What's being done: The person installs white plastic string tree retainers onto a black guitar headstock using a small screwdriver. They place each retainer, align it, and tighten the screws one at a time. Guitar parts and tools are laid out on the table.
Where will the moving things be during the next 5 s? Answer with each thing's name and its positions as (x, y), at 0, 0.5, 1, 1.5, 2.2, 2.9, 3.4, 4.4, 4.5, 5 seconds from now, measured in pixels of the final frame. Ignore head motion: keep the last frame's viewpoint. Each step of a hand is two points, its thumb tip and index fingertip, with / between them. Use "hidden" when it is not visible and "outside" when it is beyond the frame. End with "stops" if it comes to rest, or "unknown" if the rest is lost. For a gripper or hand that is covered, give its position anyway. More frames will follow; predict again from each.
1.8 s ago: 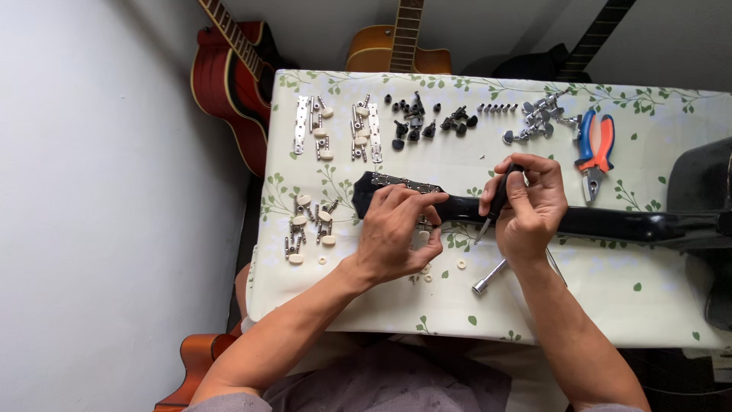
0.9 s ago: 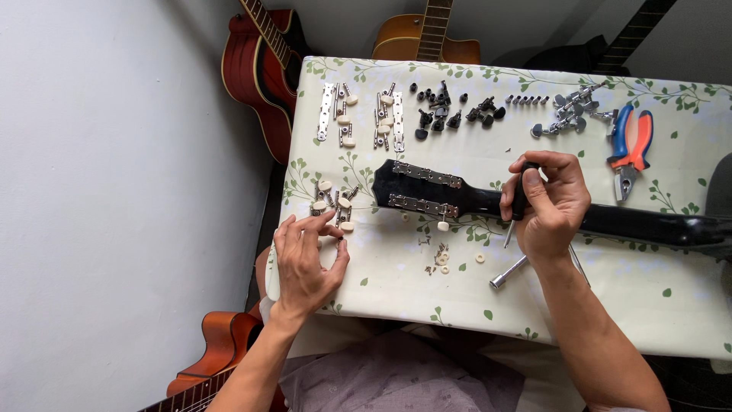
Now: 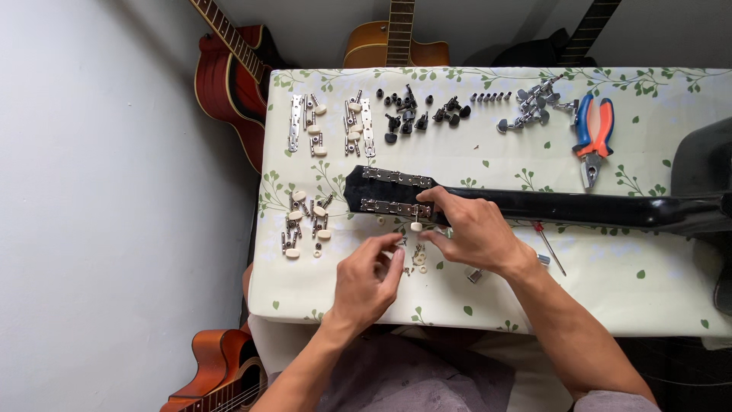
tuning peg with cream button: (416, 224) (416, 224) (416, 224) (416, 224) (416, 224) (416, 224) (419, 232) (421, 265) (402, 267) (340, 272)
left hand: (402, 252)/(403, 238) (417, 230)/(409, 229) (424, 223)/(414, 231) (380, 266)/(376, 263) (315, 257)/(309, 260) (347, 259)/(344, 261) (429, 230)/(430, 237) (422, 266)/(427, 266) (401, 268)/(408, 265) (340, 284)/(340, 268)
right hand: (423, 235)/(420, 199) (451, 220)/(450, 189) (454, 219)/(452, 190) (443, 215)/(450, 187) (445, 217)/(449, 188) (447, 216)/(450, 192) (446, 220)/(453, 198) (448, 219)/(452, 200) (447, 219)/(451, 199) (440, 217)/(444, 188)

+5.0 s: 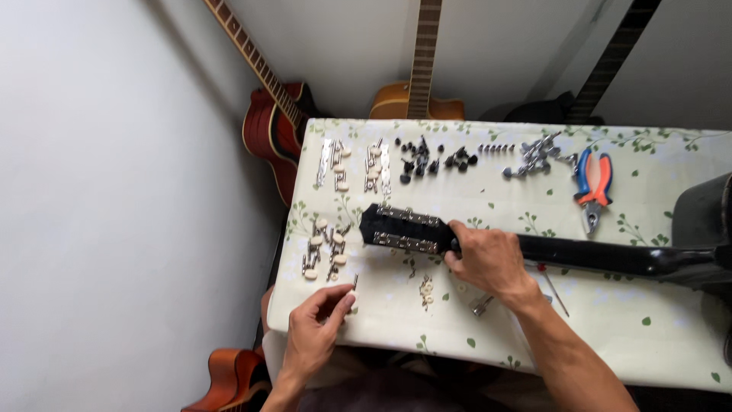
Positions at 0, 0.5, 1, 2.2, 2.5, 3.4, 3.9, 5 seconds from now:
black-handled screwdriver: hidden hidden (492, 215) (531, 197) stops
small red and clear screwdriver: (549, 282) (549, 282) (549, 282) (549, 282) (547, 272) (570, 278) (476, 193) hidden
black acoustic guitar: (606, 256) (606, 256) (606, 256) (635, 262) (621, 261) (614, 263) (610, 262) (593, 251)
left hand: (351, 300)/(353, 287) (342, 292)/(337, 279) (346, 282)/(343, 271) (374, 197)/(404, 198) (361, 205)/(395, 188) (370, 207)/(398, 203) (369, 211)/(396, 202) (379, 217)/(393, 206)
right hand: (447, 249)/(452, 223) (448, 250)/(455, 227) (497, 215)/(488, 212) (533, 190)/(539, 191) (549, 275)/(549, 279) (552, 293)/(561, 284) (492, 178)/(467, 219) (407, 154)/(418, 199)

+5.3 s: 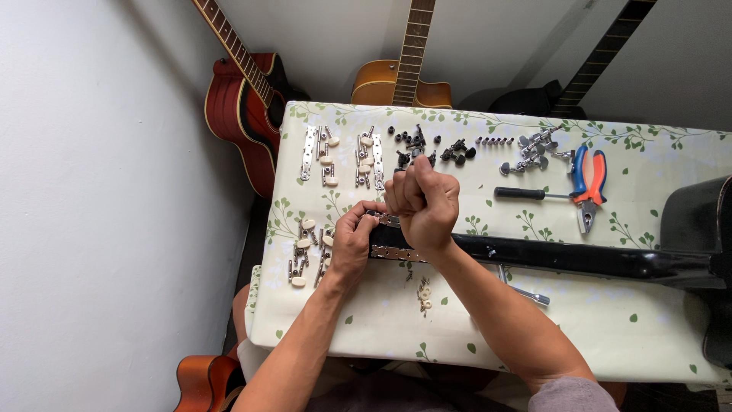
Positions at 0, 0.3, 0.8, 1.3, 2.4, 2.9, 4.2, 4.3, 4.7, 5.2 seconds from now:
right hand: (423, 158)/(424, 210) (397, 180)/(399, 185) (393, 196)/(408, 192) (404, 196)/(399, 193) (402, 210)/(406, 196) (398, 214)/(412, 203) (392, 212)/(398, 200) (397, 211)/(402, 202) (402, 209)/(404, 202) (402, 207)/(406, 192)

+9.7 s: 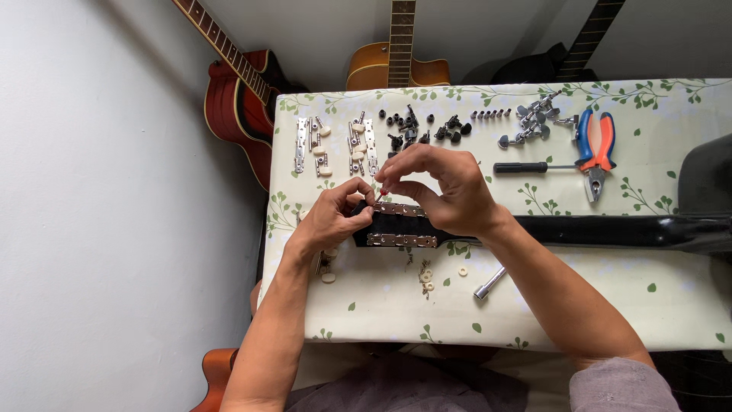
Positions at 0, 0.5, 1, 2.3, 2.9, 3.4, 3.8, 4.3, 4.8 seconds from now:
right hand: (386, 185)/(383, 180) (388, 183)/(384, 173) (387, 183)/(387, 170) (390, 181)/(388, 172) (384, 185)/(386, 171) (390, 181)/(386, 170) (390, 180)/(391, 170) (387, 179)/(388, 166) (394, 168)/(385, 163)

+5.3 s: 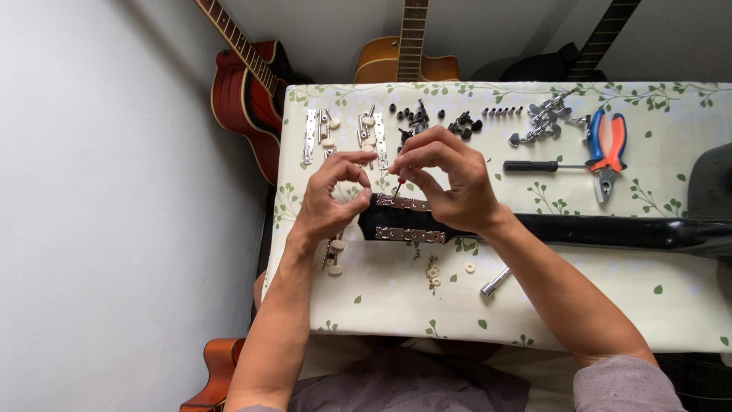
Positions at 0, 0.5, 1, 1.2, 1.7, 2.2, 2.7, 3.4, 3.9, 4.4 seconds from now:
small red and clear screwdriver: (401, 181) (414, 174) (418, 176) (423, 175) (426, 180) (437, 178) (433, 177) (450, 196) stops
left hand: (373, 192)/(368, 187) (296, 244)/(291, 244) (317, 269)/(314, 267) (385, 285)/(384, 284) (388, 217)/(385, 213) (417, 175)/(421, 173) (415, 202)/(420, 200) (418, 213)/(427, 205) stops
right hand: (401, 167)/(395, 164) (415, 152)/(410, 147) (419, 153)/(413, 146) (423, 152)/(419, 144) (416, 160)/(419, 155) (423, 161)/(432, 159) (421, 160)/(428, 159) (449, 196)/(458, 182) stops

